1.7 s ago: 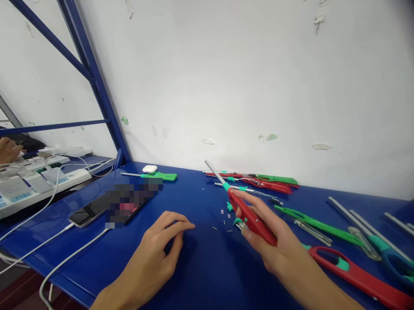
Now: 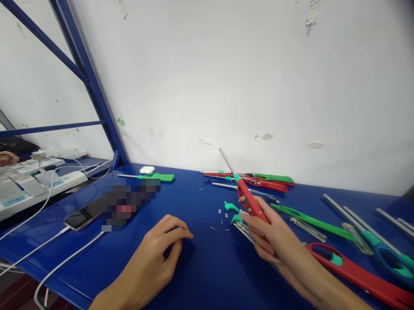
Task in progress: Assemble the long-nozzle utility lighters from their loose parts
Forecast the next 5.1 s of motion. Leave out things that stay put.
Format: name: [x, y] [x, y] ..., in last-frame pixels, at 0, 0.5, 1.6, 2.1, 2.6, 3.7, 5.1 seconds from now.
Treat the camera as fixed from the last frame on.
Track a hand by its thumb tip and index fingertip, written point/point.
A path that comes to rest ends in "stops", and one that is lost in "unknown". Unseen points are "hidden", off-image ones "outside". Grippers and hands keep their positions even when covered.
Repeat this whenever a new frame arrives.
red long-nozzle lighter: [250, 200] [246, 202] [251, 194] [251, 195] [253, 194] [248, 204] [179, 203]
left hand: [179, 232]/[195, 242] [183, 233]/[196, 241] [180, 239]/[188, 236] unknown
right hand: [237, 214]/[239, 203] [247, 196]/[242, 208] [252, 190]/[255, 207] [254, 189]/[250, 205] [254, 188]/[248, 202] [249, 196]/[241, 187] [268, 199]/[247, 201]

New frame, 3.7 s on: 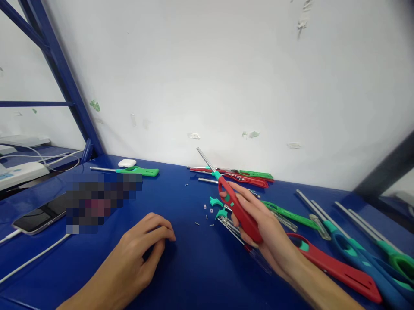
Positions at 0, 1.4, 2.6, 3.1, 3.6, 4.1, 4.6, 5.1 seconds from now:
red long-nozzle lighter: [233, 201] [162, 201] [149, 215] [142, 209] [143, 210] [185, 218] [201, 213] [221, 206]
left hand: [163, 234]/[175, 244] [171, 219]/[169, 199] [160, 214]/[154, 228] [154, 214]/[151, 226] [155, 216]/[148, 227] [202, 234]/[194, 212] [197, 220]/[191, 205] [167, 231]/[168, 230]
right hand: [235, 192]/[226, 183] [253, 196]/[233, 198] [241, 194]/[226, 193] [236, 200]/[224, 200] [233, 202]/[222, 202] [201, 240]/[192, 220] [204, 234]/[192, 210] [219, 210]/[212, 209]

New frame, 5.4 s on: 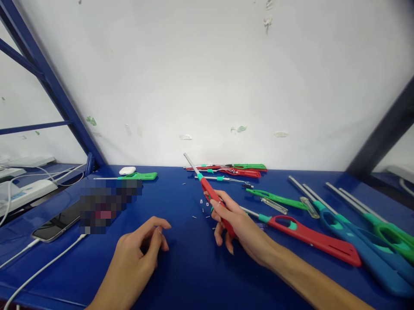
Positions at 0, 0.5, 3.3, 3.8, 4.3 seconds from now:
red long-nozzle lighter: [213, 196] [211, 195] [189, 219] [186, 223] [183, 226]
right hand: [209, 198]/[204, 195] [205, 205]/[205, 201] [193, 247]/[184, 214] unknown

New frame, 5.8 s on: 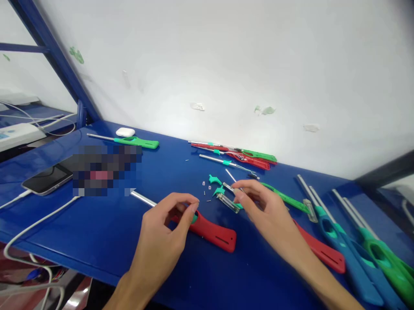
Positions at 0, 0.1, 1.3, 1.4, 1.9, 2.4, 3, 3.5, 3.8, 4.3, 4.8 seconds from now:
purple-handled screwdriver: [248, 195] [250, 202] [266, 200] [267, 199] [265, 203] [273, 223] [255, 223] [270, 216] [273, 215] [273, 216] [271, 223]
left hand: [195, 205]/[197, 205] [194, 205]/[198, 206] [222, 224]/[231, 221] [223, 225]/[231, 222] [228, 230]/[236, 229] [233, 237]/[247, 230] [232, 236]/[243, 244] [231, 233]/[246, 233] [226, 232]/[245, 224] [230, 236]/[249, 214] [233, 241]/[249, 218]
right hand: [238, 189]/[233, 190] [246, 186]/[227, 182] [253, 198]/[261, 171] [253, 198]/[263, 170] [250, 203]/[258, 179] [257, 225]/[272, 194] [246, 225]/[245, 213] [262, 216]/[262, 205] [269, 211]/[270, 197] [267, 214]/[269, 201] [261, 221]/[263, 212]

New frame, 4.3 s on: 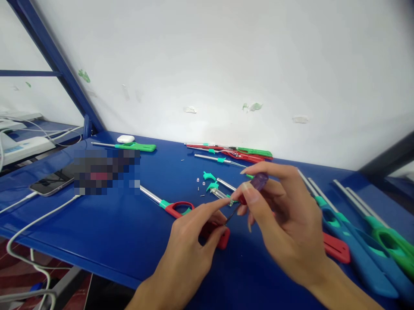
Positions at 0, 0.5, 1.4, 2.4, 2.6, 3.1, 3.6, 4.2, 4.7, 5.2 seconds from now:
red long-nozzle lighter: [181, 211] [182, 212] [184, 211] [186, 211] [186, 211] [185, 216] [184, 222] stops
purple-handled screwdriver: [250, 191] [248, 197] [244, 196] [242, 198] [241, 202] [236, 211] [230, 213] [226, 216] [231, 213] [225, 211]
left hand: [220, 225]/[234, 198] [223, 230]/[236, 203] [225, 236]/[237, 202] [218, 236]/[236, 211] [217, 236]/[235, 214] [211, 246]/[224, 238] [215, 245]/[223, 233] [213, 241]/[223, 230] stops
right hand: [245, 190]/[244, 176] [239, 198]/[238, 186] [236, 198]/[235, 185] [234, 202]/[233, 188] [232, 207]/[233, 198] [226, 214]/[228, 210] [239, 201]/[210, 190] [226, 214]/[209, 204] [230, 208]/[221, 207] [230, 207]/[210, 194]

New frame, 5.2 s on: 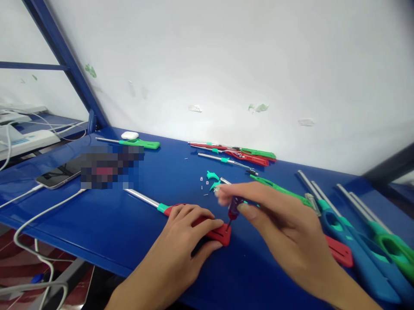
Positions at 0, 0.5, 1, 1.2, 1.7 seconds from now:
right hand: [238, 206]/[219, 193] [233, 210]/[227, 205] [240, 207]/[223, 196] [235, 211]/[227, 203] [241, 205]/[218, 183]

